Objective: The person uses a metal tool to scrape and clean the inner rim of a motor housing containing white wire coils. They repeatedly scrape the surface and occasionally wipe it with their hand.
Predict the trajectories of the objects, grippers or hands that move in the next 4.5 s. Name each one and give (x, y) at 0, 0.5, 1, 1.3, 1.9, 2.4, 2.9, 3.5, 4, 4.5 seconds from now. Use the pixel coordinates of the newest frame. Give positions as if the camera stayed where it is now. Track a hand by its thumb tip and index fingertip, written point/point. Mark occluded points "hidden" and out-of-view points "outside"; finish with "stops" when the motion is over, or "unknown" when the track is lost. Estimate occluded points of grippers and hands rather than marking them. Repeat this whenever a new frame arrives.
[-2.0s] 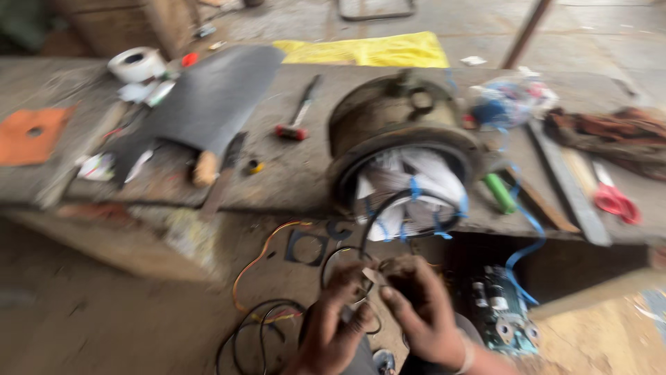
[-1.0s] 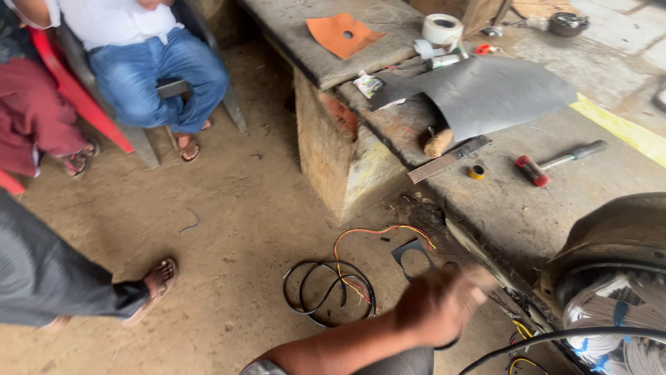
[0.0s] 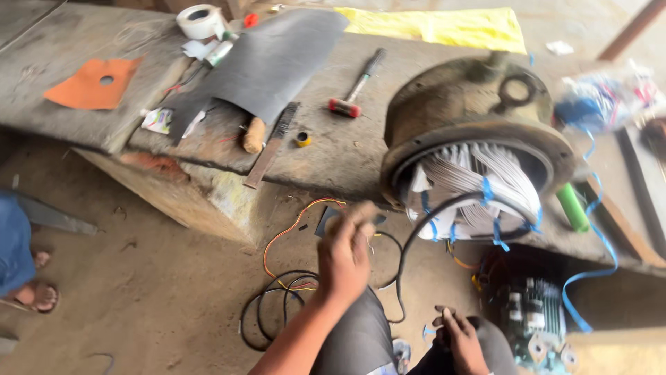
small flat metal scraper: (366, 213) (384, 178) (389, 169) (385, 172) (382, 163) (402, 148) (391, 151) (444, 133) hidden hidden
left hand: (368, 230)/(371, 212) (386, 183)/(383, 170) (390, 175)/(398, 161) (389, 175)/(396, 159) (393, 167)/(407, 151) (402, 156)/(424, 140) (394, 150)/(424, 139) (426, 140)/(455, 128) (431, 140)/(456, 130) (460, 134)/(483, 128)
right hand: (445, 309)/(435, 305) (446, 308)/(434, 307) (447, 306)/(434, 305) (446, 306)/(433, 306) (446, 304)/(433, 305) (450, 303)/(437, 305) (453, 304)/(438, 303) (458, 304)/(443, 305) stops

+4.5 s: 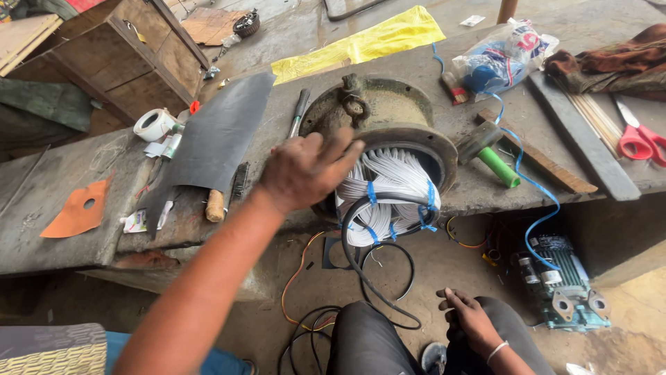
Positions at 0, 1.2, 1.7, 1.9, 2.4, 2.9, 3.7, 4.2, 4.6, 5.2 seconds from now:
small flat metal scraper: hidden hidden hidden hidden (282, 274) (406, 323) (405, 159) (387, 144) (417, 142) (391, 142)
left hand: (337, 154)/(353, 144) (302, 284)/(290, 278) (298, 254)/(291, 252) (297, 256)/(291, 254) (284, 282)/(284, 272) (391, 323)/(401, 317) (348, 301)/(346, 285) (339, 296)/(333, 282) stops

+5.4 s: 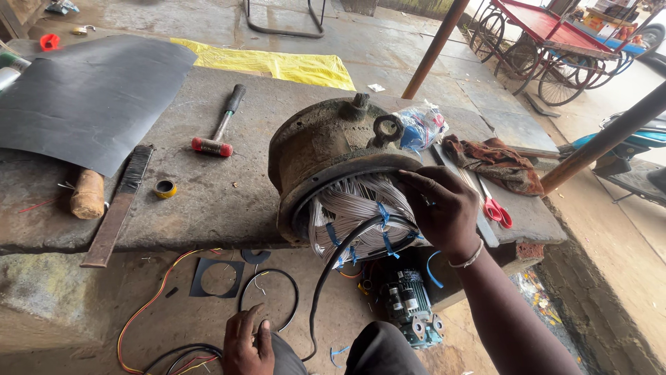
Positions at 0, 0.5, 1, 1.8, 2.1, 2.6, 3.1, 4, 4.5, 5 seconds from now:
small flat metal scraper: (401, 173) (398, 166) (398, 166) (398, 165) (382, 164) (369, 167) hidden hidden hidden hidden
left hand: (267, 321)/(259, 304) (269, 322)/(263, 304) (273, 324)/(267, 305) (281, 329)/(276, 310) (284, 329)/(280, 311) (287, 331)/(284, 312) stops
right hand: (398, 188)/(399, 172) (392, 177)/(396, 165) (394, 180)/(396, 165) (397, 178)/(395, 165) (389, 173)/(383, 165) (379, 169)/(368, 167) (383, 171)/(367, 169) (382, 173)/(370, 170) (378, 172)/(366, 170) (372, 174)/(366, 171)

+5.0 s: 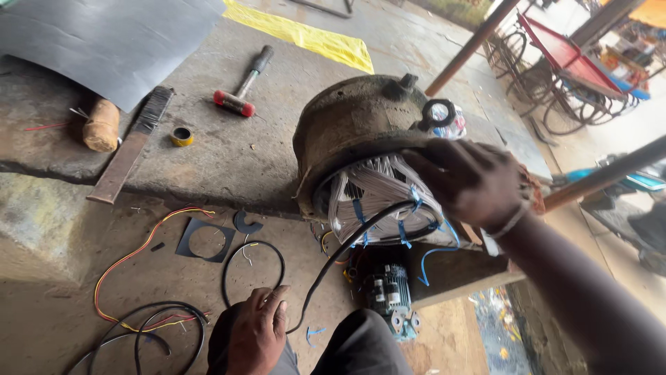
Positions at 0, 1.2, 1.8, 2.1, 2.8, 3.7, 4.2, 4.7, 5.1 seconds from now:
left hand: (284, 302)/(283, 284) (285, 301)/(285, 283) (288, 304)/(287, 287) (287, 306)/(288, 287) (287, 304)/(287, 286) (281, 300)/(282, 284) (274, 279)/(273, 273) (270, 274)/(266, 272) (247, 251)/(241, 244)
right hand: (409, 157)/(404, 153) (401, 156)/(394, 152) (409, 156)/(399, 149) (411, 159)/(401, 152) (403, 157)/(389, 154) (507, 157)/(512, 160) unknown

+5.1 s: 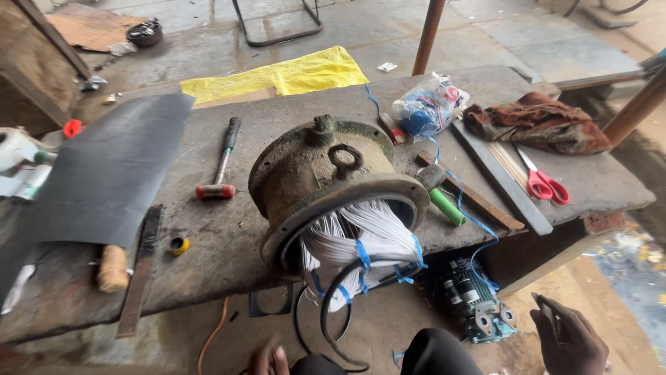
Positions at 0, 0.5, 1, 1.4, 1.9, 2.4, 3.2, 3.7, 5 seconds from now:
small flat metal scraper: (540, 302) (509, 288) (429, 217) (412, 239) (409, 241) (399, 246) (393, 247) (394, 247) (396, 252)
left hand: (272, 319)/(268, 312) (378, 114)/(365, 86) (378, 110)/(363, 118) (369, 111)/(353, 123) (374, 118)/(355, 125) (369, 116)/(350, 128) (376, 115)/(357, 126) (376, 115)/(355, 127) (362, 120)/(342, 134)
right hand: (535, 313)/(545, 301) (509, 309)/(512, 294) (433, 233)/(437, 218) (412, 251)/(414, 237) (408, 257)/(410, 242) (400, 263)/(402, 246) (399, 255)/(395, 244) (400, 257)/(395, 251) (396, 267)/(398, 253)

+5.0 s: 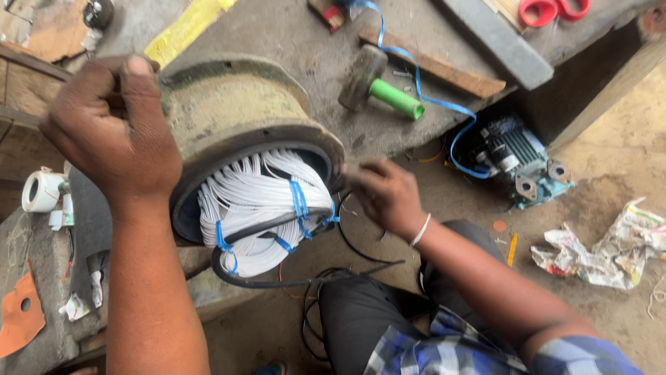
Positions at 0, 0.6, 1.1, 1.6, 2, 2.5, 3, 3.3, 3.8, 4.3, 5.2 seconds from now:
small flat metal scraper: (344, 171) (346, 163) (346, 147) (335, 141) (336, 146) (339, 151) (335, 150) (333, 147) (331, 135) (350, 142) hidden
left hand: (138, 66)/(156, 87) (137, 74)/(155, 83) (136, 70)/(156, 82) (139, 65)/(157, 82) (137, 72)/(156, 83) (138, 71)/(155, 88) (137, 67)/(153, 87) (136, 67)/(153, 87) (134, 62)/(149, 89) (135, 43)/(158, 77) (153, 19)/(163, 36)
right hand: (351, 186)/(344, 172) (351, 191)/(344, 173) (356, 166)/(350, 150) (351, 159)/(342, 145) (348, 162)/(342, 150) (348, 165)/(340, 151) (344, 163)/(336, 151) (345, 161)/(336, 150) (344, 154)/(336, 143) (355, 145)/(347, 134) (408, 160)/(406, 151)

